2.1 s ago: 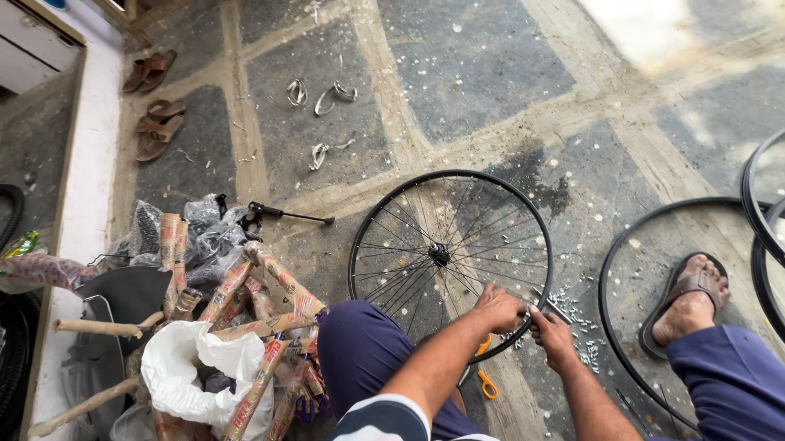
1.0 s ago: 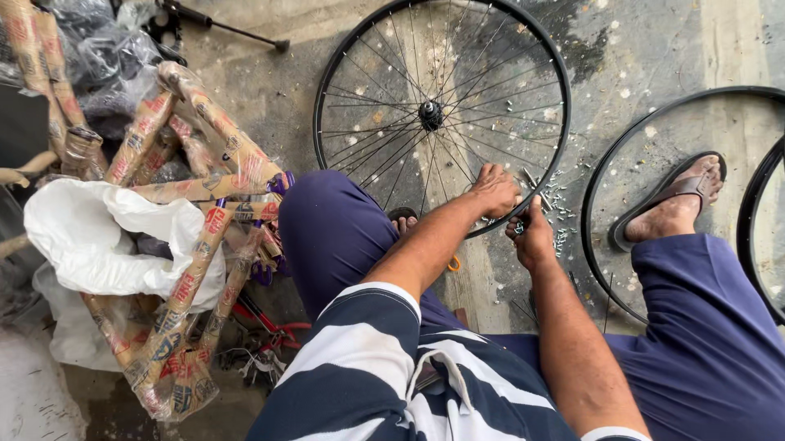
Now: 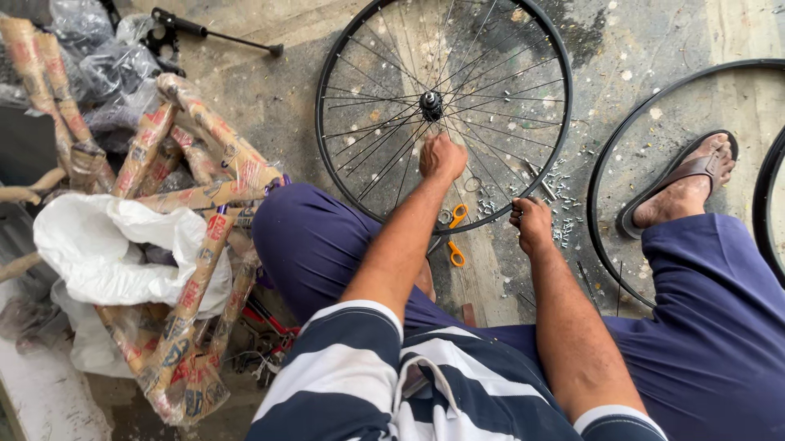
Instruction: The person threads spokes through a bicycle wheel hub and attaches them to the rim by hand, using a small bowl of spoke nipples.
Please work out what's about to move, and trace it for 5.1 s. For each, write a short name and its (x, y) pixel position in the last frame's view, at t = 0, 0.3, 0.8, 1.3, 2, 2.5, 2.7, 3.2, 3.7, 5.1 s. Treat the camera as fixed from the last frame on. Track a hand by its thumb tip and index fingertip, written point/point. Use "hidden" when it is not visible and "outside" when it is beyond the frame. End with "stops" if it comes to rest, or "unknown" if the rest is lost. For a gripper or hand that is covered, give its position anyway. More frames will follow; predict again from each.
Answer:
black spoked bicycle wheel: (434, 107) (434, 103) (433, 97) (433, 97) (441, 91) (437, 89) (437, 92) (435, 101) stops
left hand: (454, 142)/(444, 136) (456, 112)/(460, 120) (467, 152)/(449, 137) (494, 181)/(471, 168) (525, 175)/(514, 171) (519, 169)/(506, 167) (529, 166)/(500, 152) (519, 187)/(515, 186) (516, 188)/(504, 191) (514, 188)/(491, 178)
right hand: (513, 193)/(514, 195) (513, 188)/(516, 192) (509, 173)/(511, 179) (508, 172)/(509, 178) (538, 193)/(535, 185) (540, 176)/(533, 175) (536, 186)/(535, 207) (528, 204)/(528, 199) (514, 205)/(519, 200) (508, 202)/(513, 195)

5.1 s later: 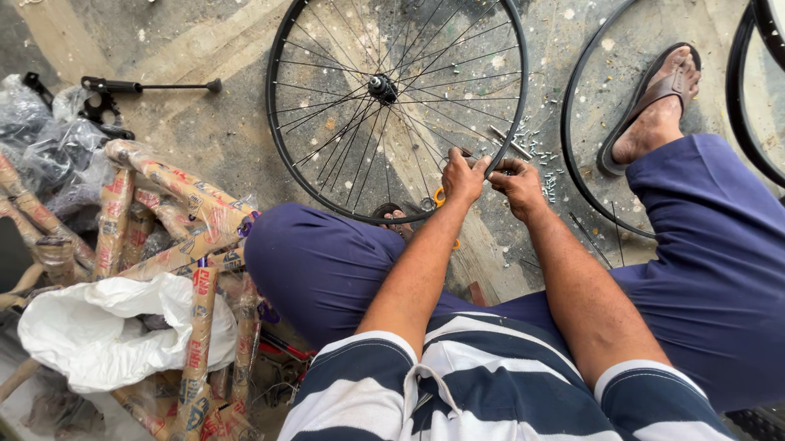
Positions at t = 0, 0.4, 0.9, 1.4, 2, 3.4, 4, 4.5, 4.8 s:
left hand: (488, 155)/(463, 152) (498, 146)/(473, 133) (493, 150)/(466, 140) (490, 154)/(463, 148) (490, 155)/(466, 151) (488, 170)/(481, 165) (500, 156)/(490, 150) stops
right hand: (485, 171)/(489, 162) (488, 172)/(489, 163) (492, 172)/(492, 162) (490, 172)/(490, 163) (492, 175)/(490, 163) (525, 142)/(522, 135) (518, 162)/(514, 156) (514, 163)/(520, 165) (513, 168)/(516, 169)

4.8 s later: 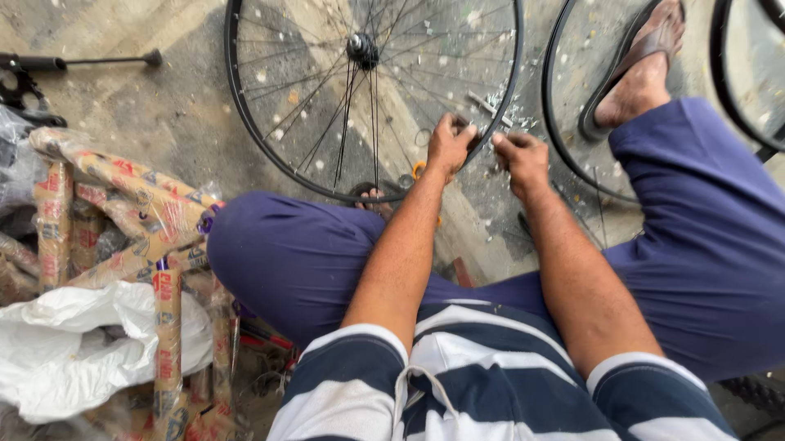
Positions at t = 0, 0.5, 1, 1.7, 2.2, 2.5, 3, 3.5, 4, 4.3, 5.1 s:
left hand: (475, 123)/(469, 118) (477, 125)/(469, 120) (476, 127)/(466, 122) (473, 118)/(456, 107) (464, 119)/(447, 107) (468, 118)/(451, 104) (464, 119)/(434, 108) (464, 118)/(439, 108) (464, 132)/(465, 118) (473, 125)/(471, 115) (473, 123)/(461, 122)
right hand: (493, 137)/(497, 137) (482, 146)/(487, 139) (483, 146)/(489, 140) (457, 137)/(463, 127) (454, 139)/(458, 128) (458, 135)/(463, 129) (457, 135)/(465, 125) (472, 111)/(460, 124) (464, 111)/(461, 127) (466, 109)/(461, 125) (468, 122)/(470, 139)

